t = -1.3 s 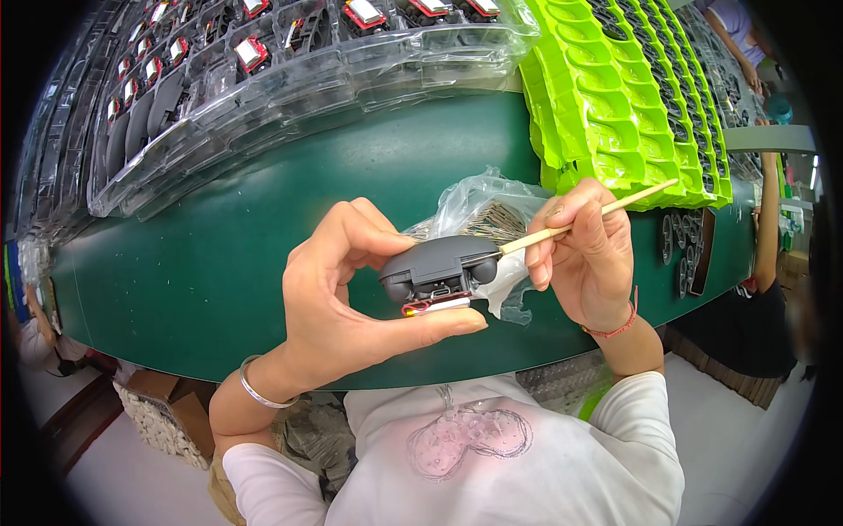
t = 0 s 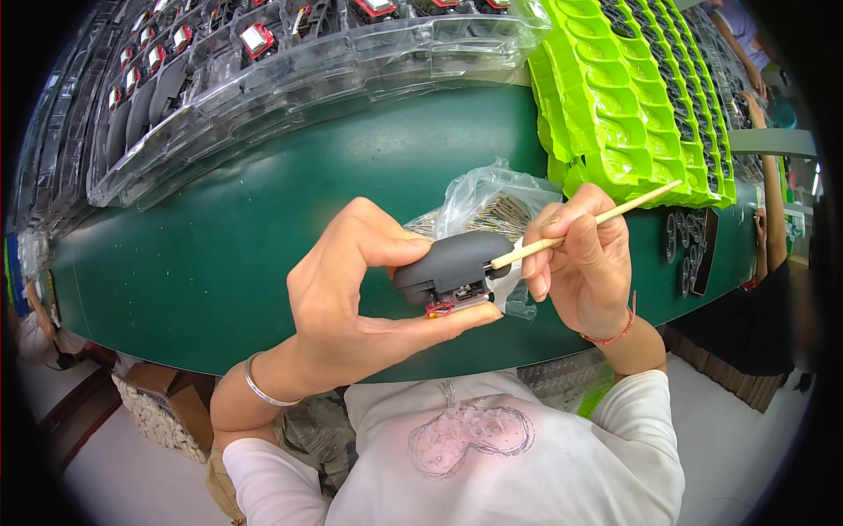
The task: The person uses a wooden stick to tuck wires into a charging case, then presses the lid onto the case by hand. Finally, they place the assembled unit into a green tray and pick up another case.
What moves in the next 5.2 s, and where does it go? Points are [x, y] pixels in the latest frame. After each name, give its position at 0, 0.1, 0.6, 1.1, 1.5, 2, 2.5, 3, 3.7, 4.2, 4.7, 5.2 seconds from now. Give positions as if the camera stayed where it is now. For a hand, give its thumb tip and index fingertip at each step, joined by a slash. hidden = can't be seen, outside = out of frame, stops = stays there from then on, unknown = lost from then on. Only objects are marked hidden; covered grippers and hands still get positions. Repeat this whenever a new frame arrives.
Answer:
dark gray charging case: [454, 270] [456, 272] [449, 258] [421, 250] [394, 259] [395, 261] [397, 260] [398, 254] [398, 231] [428, 270] [451, 284] [449, 273]
wooden stick: [585, 224] [582, 229] [657, 185] [654, 49] [615, 2] [612, 1] [610, 1] outside [686, 19] [587, 261] [554, 281] [543, 276]
left hand: [480, 307]/[425, 249] [483, 307]/[423, 256] [472, 299]/[415, 241] [434, 289]/[396, 235] [414, 309]/[372, 234] [422, 316]/[374, 232] [422, 316]/[377, 232] [423, 311]/[374, 228] [425, 276]/[371, 206] [449, 320]/[393, 247] [460, 342]/[422, 257] [469, 309]/[423, 250]
right hand: [589, 221]/[555, 232] [576, 231]/[549, 240] [666, 188]/[629, 215] [661, 54]/[659, 97] [613, 1]/[639, 45] [614, 1]/[637, 44] [610, 1]/[632, 43] outside/[638, 36] [694, 32]/[677, 60] [545, 266]/[522, 230] [486, 317]/[490, 262] [480, 297]/[476, 234]

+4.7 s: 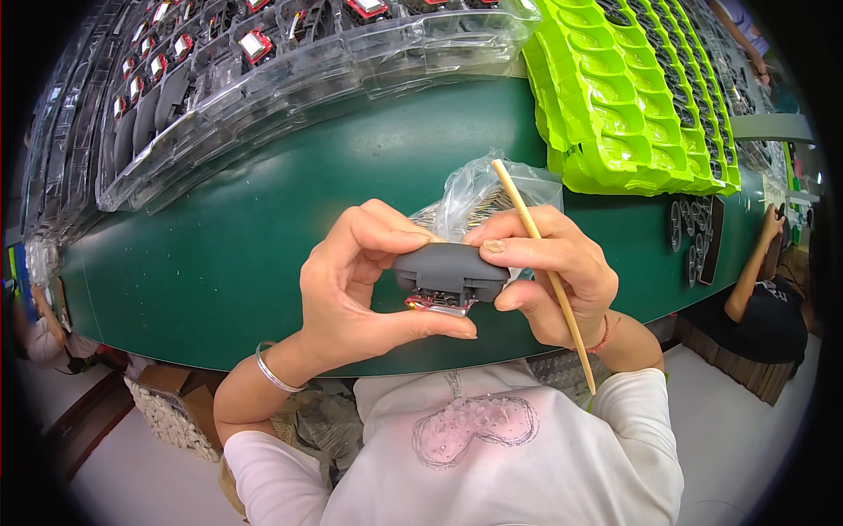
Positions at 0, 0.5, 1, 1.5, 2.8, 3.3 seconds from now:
dark gray charging case: [450, 275] [449, 264] [467, 267] [462, 261] [469, 265] [201, 61]
wooden stick: [551, 270] [541, 265] [541, 296] [541, 290] [531, 294] [551, 288]
left hand: [462, 332]/[422, 250] [470, 300]/[421, 242] [444, 291]/[427, 256] [436, 289]/[411, 243] [445, 301]/[479, 237] [211, 83]/[195, 35]
right hand: [486, 306]/[486, 252] [480, 287]/[473, 225] [471, 289]/[478, 246] [468, 287]/[474, 243] [475, 291]/[477, 239] [507, 265]/[499, 207]

